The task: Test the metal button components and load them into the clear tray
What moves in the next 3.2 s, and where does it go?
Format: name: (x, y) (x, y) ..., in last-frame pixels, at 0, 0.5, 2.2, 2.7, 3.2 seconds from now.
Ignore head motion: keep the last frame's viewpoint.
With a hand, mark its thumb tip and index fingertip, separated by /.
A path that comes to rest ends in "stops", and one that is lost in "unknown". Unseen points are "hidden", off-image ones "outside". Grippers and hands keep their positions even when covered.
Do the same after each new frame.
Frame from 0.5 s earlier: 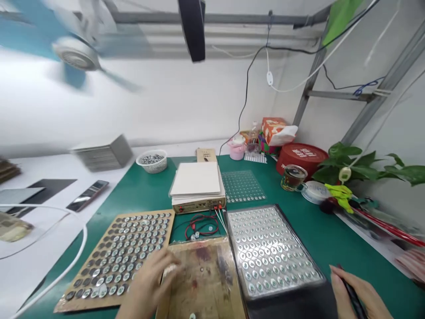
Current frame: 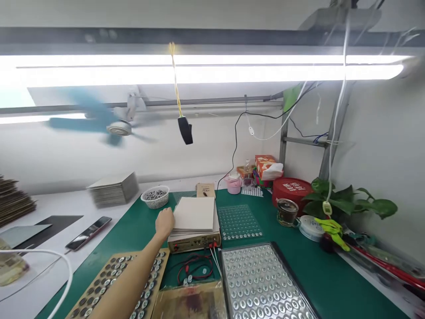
white cardboard sheet: (194, 214) (235, 234) (259, 301) stops
clear plastic tray: (260, 283) (266, 312) (278, 276) (225, 253) (194, 209)
left hand: (178, 211)/(173, 207) (194, 227)/(195, 230) outside/(230, 289) (175, 299)/(178, 273) (168, 211)/(167, 211)

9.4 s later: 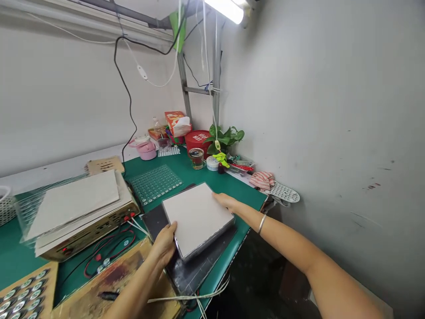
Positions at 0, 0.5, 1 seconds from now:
white cardboard sheet: (197, 217) (247, 215) (360, 302)
stack of filled button trays: (199, 226) (248, 225) (359, 316)
left hand: (179, 223)/(184, 217) (226, 214)/(229, 211) (314, 258)/(318, 266)
right hand: (210, 196)/(210, 198) (266, 199)/(261, 204) (410, 317)/outside

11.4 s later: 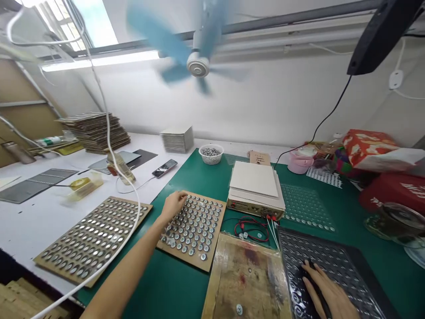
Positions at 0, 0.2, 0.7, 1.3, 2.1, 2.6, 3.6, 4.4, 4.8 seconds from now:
black test probe pen: (318, 291) (317, 291) outside outside outside outside (293, 250) outside outside
clear plastic tray: (325, 276) (332, 295) (336, 298) stops
metal button component: (239, 309) (239, 309) (239, 309) (239, 309) hidden hidden outside stops
left hand: (189, 197)/(187, 196) (191, 197)/(189, 196) (204, 222)/(203, 223) outside unknown
right hand: (309, 287)/(301, 268) (308, 284)/(301, 269) (323, 312)/(315, 307) outside unknown

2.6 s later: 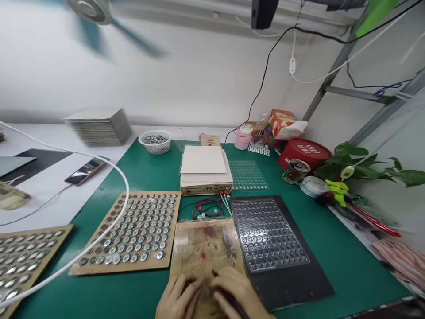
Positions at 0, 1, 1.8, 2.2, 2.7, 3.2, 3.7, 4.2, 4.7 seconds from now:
black test probe pen: (229, 297) (240, 210) (237, 301) (239, 297) (237, 293) (216, 307) (242, 218) (253, 256) (237, 299)
left hand: (196, 290)/(202, 284) (203, 290)/(205, 285) (205, 290)/(207, 287) (206, 291)/(208, 290) (139, 207)/(140, 207) (130, 200)/(130, 199) (139, 200)/(138, 203) (206, 291)/(205, 288) (208, 289)/(209, 288)
right hand: (218, 283)/(213, 290) (235, 201)/(232, 203) (215, 294)/(210, 300) (215, 293)/(214, 302) (216, 290)/(214, 296) (212, 308)/(197, 303) (236, 208)/(233, 210) (231, 237)/(226, 232) (214, 289)/(210, 298)

